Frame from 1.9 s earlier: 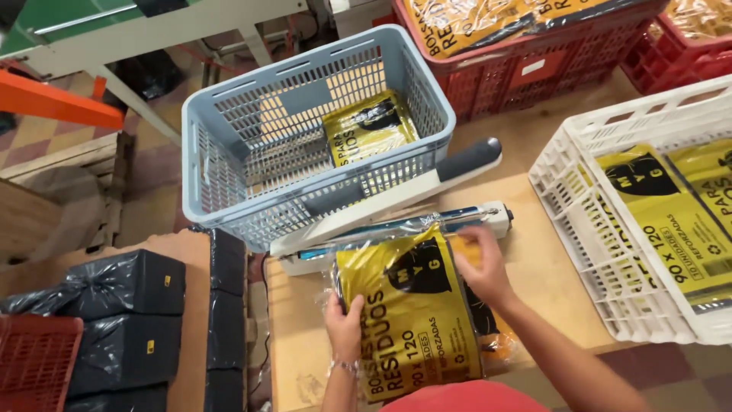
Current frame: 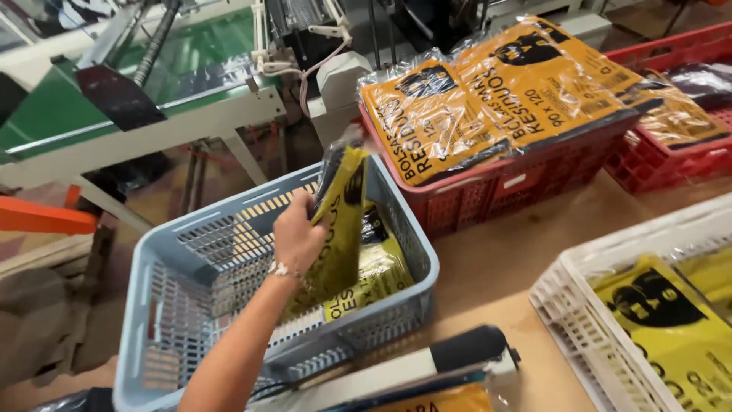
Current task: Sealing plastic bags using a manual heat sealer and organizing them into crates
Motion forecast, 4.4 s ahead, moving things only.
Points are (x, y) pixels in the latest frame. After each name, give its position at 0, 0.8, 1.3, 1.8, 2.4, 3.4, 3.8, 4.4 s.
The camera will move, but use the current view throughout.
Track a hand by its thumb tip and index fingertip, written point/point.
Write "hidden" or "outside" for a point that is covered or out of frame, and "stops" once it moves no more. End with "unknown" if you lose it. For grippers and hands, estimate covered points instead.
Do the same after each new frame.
yellow pack of trash bags: (332, 229) outside outside outside outside outside stops
heat sealer arm with dark handle: (383, 375) (383, 375) (383, 375) (383, 375) (368, 390) stops
left hand: (325, 217)/(314, 208) outside outside outside (315, 411)/outside outside outside outside
right hand: (692, 322)/(673, 293) outside (450, 384)/(448, 379) (444, 375)/(444, 375) (365, 387)/(373, 378) (382, 371)/(393, 357) stops

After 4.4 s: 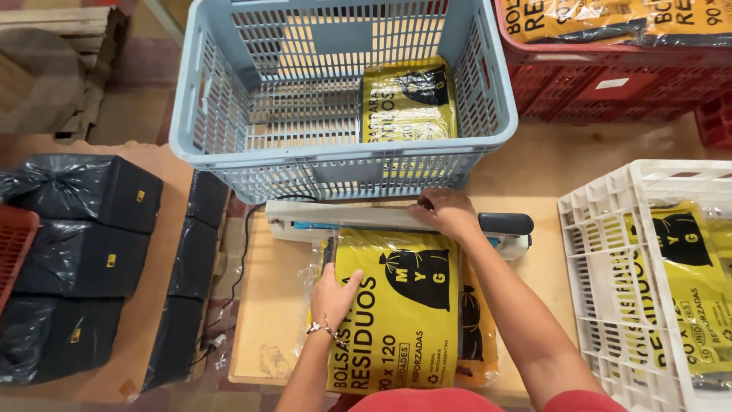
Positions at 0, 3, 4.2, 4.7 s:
yellow pack of trash bags: (395, 311) hidden (687, 297) (687, 297)
yellow pack of trash bags: (408, 108) outside (402, 316) (400, 316)
heat sealer arm with dark handle: (398, 216) (414, 201) stops
left hand: (364, 272)/(344, 271) outside (336, 226)/(339, 241) (343, 223)/(345, 225)
right hand: (412, 209)/(421, 206) (641, 178)/(675, 120) (465, 216)/(462, 228) (473, 214)/(476, 209)

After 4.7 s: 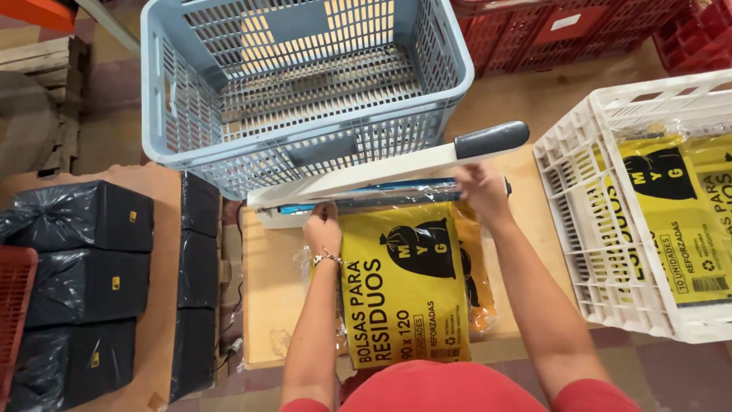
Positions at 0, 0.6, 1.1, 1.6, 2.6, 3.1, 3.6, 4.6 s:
yellow pack of trash bags: (403, 284) (401, 284) (402, 282) (402, 279) (390, 292) (391, 290) (391, 284) (439, 263)
heat sealer arm with dark handle: (389, 169) (389, 169) (389, 169) (374, 183) (372, 184) (373, 184) (377, 185) (388, 175)
left hand: (334, 206)/(337, 208) (326, 214)/(331, 211) (326, 210)/(327, 204) (323, 206)/(317, 217) (345, 241)/(338, 243) (347, 241)/(336, 243) (350, 240)/(341, 245) (391, 229)/(391, 227)
right hand: (456, 175)/(458, 170) (446, 188)/(452, 191) (438, 192)/(440, 190) (389, 170)/(405, 176) (378, 175)/(401, 174) (378, 174)/(400, 174) (381, 173)/(403, 173) (533, 285)/(532, 277)

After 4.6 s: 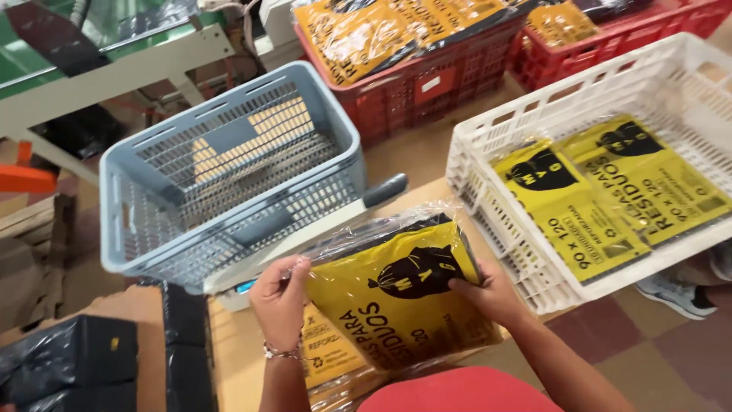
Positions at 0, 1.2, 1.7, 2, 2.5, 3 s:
yellow pack of trash bags: (395, 295) (532, 160) stops
light blue plastic basket: (234, 183) (237, 171) (169, 183) (73, 277) outside outside
left hand: (302, 262)/(303, 261) (282, 205)/(274, 193) (138, 190)/(111, 192) outside outside outside

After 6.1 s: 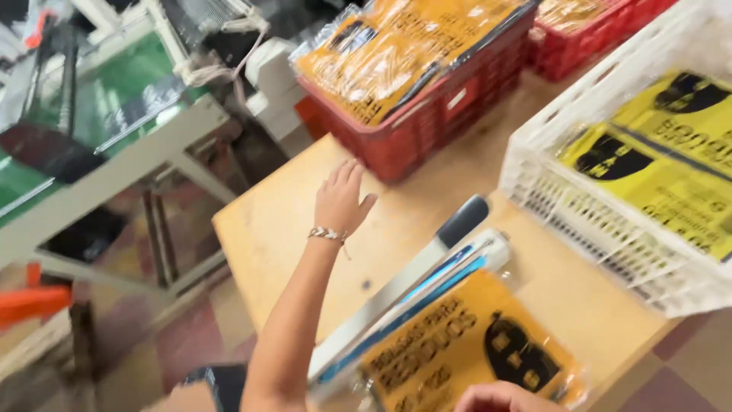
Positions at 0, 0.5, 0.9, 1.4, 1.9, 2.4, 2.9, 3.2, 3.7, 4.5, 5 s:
red crate of orange packs: (417, 80) (414, 110) (400, 127) (374, 194) (374, 201) (383, 231) stops
orange pack of trash bags: (452, 23) (452, 23) (452, 23) (390, 131) (381, 150) (394, 202) outside outside outside outside outside
left hand: (373, 203)/(360, 171) (385, 177)/(371, 180) (381, 201)/(369, 203) (337, 282)/(325, 292) (324, 311)/(316, 308) (298, 364)/(270, 283) outside outside outside outside outside/(350, 405)

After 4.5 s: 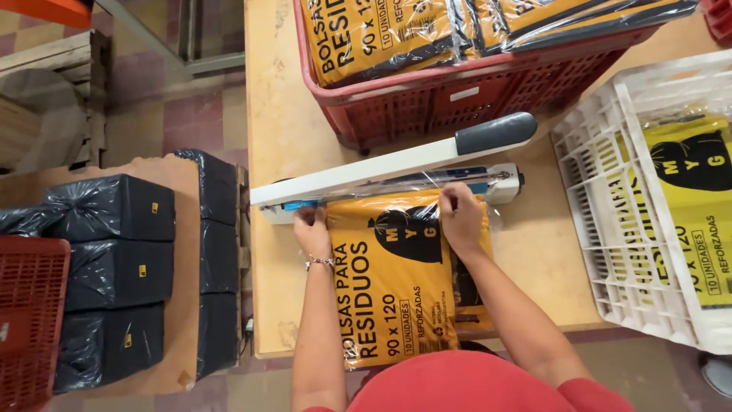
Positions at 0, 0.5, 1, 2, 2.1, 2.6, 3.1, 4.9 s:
heat sealer arm with dark handle: (395, 162) (395, 162) (387, 175) (383, 186) (384, 186) (381, 187) (383, 173) (381, 164)
left hand: (323, 209)/(318, 209) (323, 209)/(325, 199) (324, 205)/(317, 207) (352, 252)/(334, 250) (357, 251)/(335, 252) (356, 252)/(342, 255) (362, 253)/(343, 259) unknown
right hand: (439, 195)/(442, 194) (444, 189)/(442, 181) (378, 162)/(402, 162) (381, 170)/(403, 164) (380, 170)/(403, 164) (382, 171)/(406, 167) (382, 166)/(385, 154) outside

